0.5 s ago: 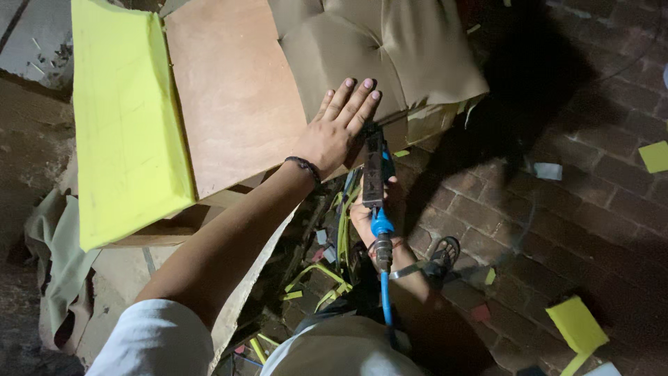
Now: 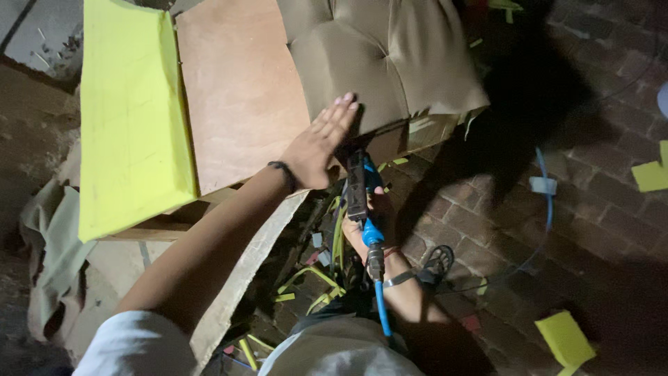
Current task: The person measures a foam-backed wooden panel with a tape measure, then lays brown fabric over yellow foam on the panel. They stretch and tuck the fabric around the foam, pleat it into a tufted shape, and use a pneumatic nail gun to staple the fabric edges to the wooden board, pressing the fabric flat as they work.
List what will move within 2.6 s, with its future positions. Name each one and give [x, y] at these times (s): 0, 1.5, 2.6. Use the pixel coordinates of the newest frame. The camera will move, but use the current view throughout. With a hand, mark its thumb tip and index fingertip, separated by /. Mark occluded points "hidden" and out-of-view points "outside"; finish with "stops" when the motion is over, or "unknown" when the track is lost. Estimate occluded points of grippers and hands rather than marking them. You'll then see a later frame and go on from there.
blue pneumatic nail gun: [360, 198] outside [183, 96]
brown tufted fabric: [378, 63] [320, 65] [334, 115]
left hand: [337, 164]/[353, 102] [435, 42]/[421, 35] [307, 141]/[271, 155]
right hand: [380, 188]/[376, 196] outside [254, 188]/[242, 179]

